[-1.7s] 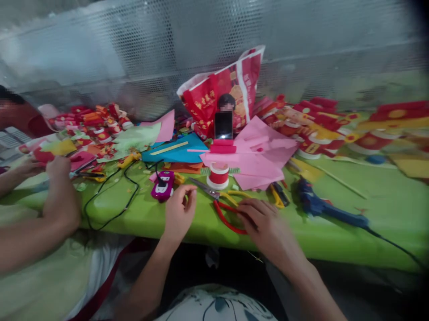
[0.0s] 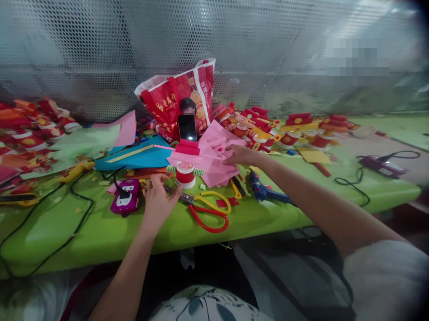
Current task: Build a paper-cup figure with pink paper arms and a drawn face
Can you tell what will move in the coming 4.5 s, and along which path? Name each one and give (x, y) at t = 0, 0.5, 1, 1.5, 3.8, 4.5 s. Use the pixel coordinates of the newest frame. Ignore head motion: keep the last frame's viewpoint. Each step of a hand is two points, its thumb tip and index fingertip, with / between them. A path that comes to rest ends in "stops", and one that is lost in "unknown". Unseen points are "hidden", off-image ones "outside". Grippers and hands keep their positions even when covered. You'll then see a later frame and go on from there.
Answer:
left hand: (180, 186)/(166, 180) (183, 188)/(169, 180) (180, 190)/(175, 192) (205, 233)/(200, 223) (192, 223)/(190, 208) (170, 211)/(163, 235)
right hand: (222, 164)/(225, 151) (224, 146)/(226, 142) (235, 182)/(234, 182) (218, 234)/(214, 228) (226, 223)/(225, 211) (229, 214)/(226, 204)

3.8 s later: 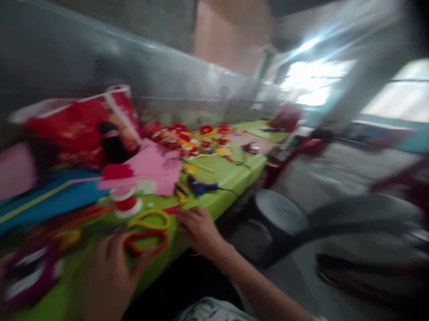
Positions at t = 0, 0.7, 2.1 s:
left hand: (141, 252)/(134, 238) (106, 255)/(102, 294) (161, 259)/(157, 252)
right hand: (176, 231)/(172, 220) (175, 222)/(172, 214) (161, 215)/(158, 214)

